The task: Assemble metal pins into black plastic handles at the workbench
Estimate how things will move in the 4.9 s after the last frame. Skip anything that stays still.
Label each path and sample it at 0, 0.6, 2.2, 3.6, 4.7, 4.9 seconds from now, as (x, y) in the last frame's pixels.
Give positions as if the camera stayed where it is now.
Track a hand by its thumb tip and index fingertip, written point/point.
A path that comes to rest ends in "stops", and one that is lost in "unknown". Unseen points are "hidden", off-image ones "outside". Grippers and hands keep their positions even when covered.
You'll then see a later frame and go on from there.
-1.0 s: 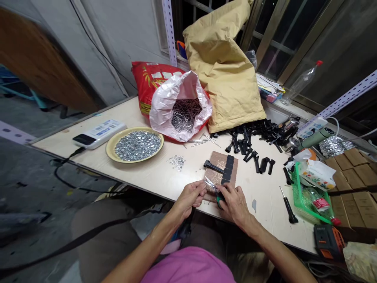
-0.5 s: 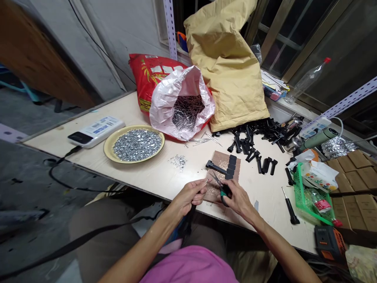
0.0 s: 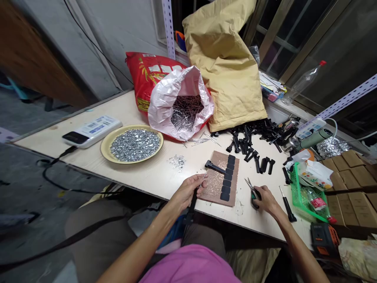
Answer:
black handle with hooked pin: (192, 207) (190, 220) (203, 216) (210, 225) (197, 206) (193, 221)
left hand: (209, 178)/(207, 177) (215, 185)/(211, 187) (223, 188)/(218, 188) (216, 194)/(211, 194) (206, 191)/(204, 187) (209, 191)/(207, 185)
right hand: (257, 200)/(253, 190) (217, 186)/(211, 184) (287, 205)/(282, 198) (210, 203)/(205, 208) (226, 204)/(218, 202) (251, 198)/(245, 194)

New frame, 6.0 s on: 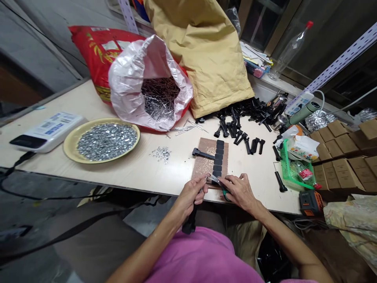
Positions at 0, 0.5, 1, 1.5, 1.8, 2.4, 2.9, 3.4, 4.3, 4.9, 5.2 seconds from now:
green-handled scissors: (220, 184) (218, 186) (216, 186) (217, 184) (234, 171) (242, 173) stops
black handle with hooked pin: (191, 215) (189, 218) (190, 217) (190, 216) (190, 209) (203, 200) (241, 184) (272, 184) stops
black plastic handle: (203, 154) (203, 154) (203, 154) (203, 154) (203, 154) (203, 154) (203, 154) (204, 153) (175, 166) (180, 162) (181, 168)
thin metal pin: hidden hidden hidden hidden hidden hidden hidden hidden hidden (189, 140) (199, 146)
left hand: (211, 177)/(210, 175) (212, 180)/(210, 180) (214, 180)/(209, 184) (215, 180)/(214, 180) (212, 175)/(209, 178) (209, 171)/(205, 174) (208, 165)/(211, 166) (203, 155)/(206, 155) (179, 156)/(176, 164) (181, 165)/(182, 165) (182, 161)/(183, 165)
right hand: (224, 191)/(218, 179) (222, 192)/(214, 179) (219, 196)/(214, 183) (217, 193)/(213, 180) (235, 178)/(232, 167) (227, 174)/(225, 173) (235, 178)/(232, 172) (266, 174)/(264, 168) (207, 127)/(205, 127) (188, 141)/(185, 130) (203, 140)/(206, 138)

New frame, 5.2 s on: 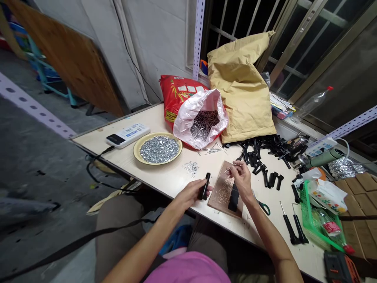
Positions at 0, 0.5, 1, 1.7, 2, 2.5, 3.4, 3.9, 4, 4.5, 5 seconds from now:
black plastic handle: (206, 186) (218, 185) (223, 188) (222, 178) (223, 180) (205, 195) (189, 204) (183, 204) (183, 204) (190, 211) (192, 210)
thin metal pin: (227, 171) (231, 191) hidden hidden hidden (203, 180) (196, 181) (192, 178) (194, 178) (207, 183) (209, 183)
left hand: (207, 180)/(207, 184) (214, 180)/(214, 179) (215, 186)/(216, 182) (211, 182)/(217, 187) (210, 183)/(219, 190) (208, 185)/(209, 184) (199, 187)/(199, 187) (193, 183)/(196, 183) (194, 184)/(197, 182) (206, 189)/(208, 182) (209, 192)/(210, 182)
right hand: (231, 166)/(233, 164) (235, 195)/(234, 194) (221, 193)/(234, 175) (220, 181)/(224, 168) (222, 181)/(227, 167) (203, 207)/(208, 190) (201, 166)/(199, 169) (201, 168)/(197, 171) (202, 170)/(198, 172) (210, 179)/(212, 177) (215, 185)/(210, 185)

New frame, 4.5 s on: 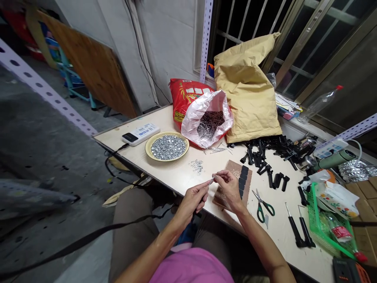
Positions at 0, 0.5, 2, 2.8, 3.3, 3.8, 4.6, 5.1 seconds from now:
black plastic handle: (195, 206) (197, 206) (201, 208) (207, 209) (212, 210) (244, 205) hidden hidden
thin metal pin: (212, 180) (214, 181) (224, 192) (226, 193) (228, 188) (257, 185) hidden hidden
left hand: (211, 186)/(212, 180) (214, 189)/(214, 180) (221, 194)/(223, 193) (227, 196)/(226, 201) (231, 191)/(225, 198) (241, 190)/(241, 197) (231, 198)/(233, 185) (228, 196)/(231, 186)
right hand: (214, 176)/(217, 175) (220, 183)/(214, 183) (226, 189)/(220, 194) (228, 189)/(225, 194) (229, 192)/(224, 191) (256, 187)/(250, 188) (250, 175)/(249, 178) (245, 186)/(244, 193)

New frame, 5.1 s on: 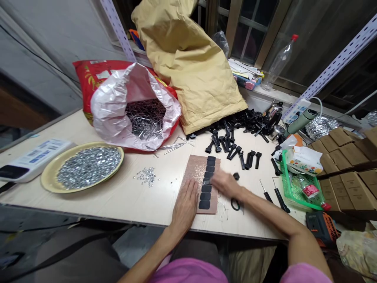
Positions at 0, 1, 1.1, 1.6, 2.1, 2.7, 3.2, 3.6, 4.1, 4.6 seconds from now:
bunch of black plastic handles: hidden hidden hidden hidden hidden (196, 166) (184, 180) (191, 174) (169, 174) (172, 177)
left hand: (195, 194)/(197, 180) (196, 198)/(197, 184) (196, 198)/(196, 184) (194, 194)/(199, 177) (194, 194)/(198, 179) (190, 189)/(190, 172) (185, 183)/(191, 176) (191, 179)/(196, 171) (182, 168)/(182, 166) (182, 172)/(182, 167)
right hand: (211, 177)/(212, 184) (285, 267)/(289, 278) outside (207, 166)/(205, 169) (191, 138)/(194, 141) (200, 166)/(200, 165) (217, 150)/(218, 148) (208, 153)/(209, 157) (198, 162)/(198, 157) (225, 144)/(229, 140)

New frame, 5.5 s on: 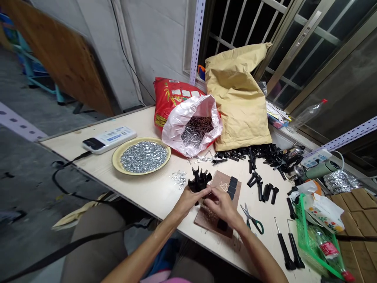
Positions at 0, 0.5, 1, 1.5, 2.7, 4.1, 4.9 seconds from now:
bunch of black plastic handles: (199, 182) (193, 190) (184, 182) (183, 185) (187, 182) (191, 180) (195, 184)
small bunch of metal pins: hidden hidden (209, 157) (212, 158) (199, 162) (215, 163) (203, 168)
left hand: (212, 189)/(209, 184) (205, 197)/(204, 188) (195, 184)/(197, 184) (196, 189)/(198, 187) (196, 187)/(195, 187) (196, 186)/(194, 184) (194, 190)/(195, 188)
right hand: (206, 199)/(202, 188) (195, 189)/(188, 191) (215, 156)/(214, 156) (217, 161)/(215, 159) (202, 166)/(203, 164) (209, 166)/(217, 166) (194, 169)/(200, 174)

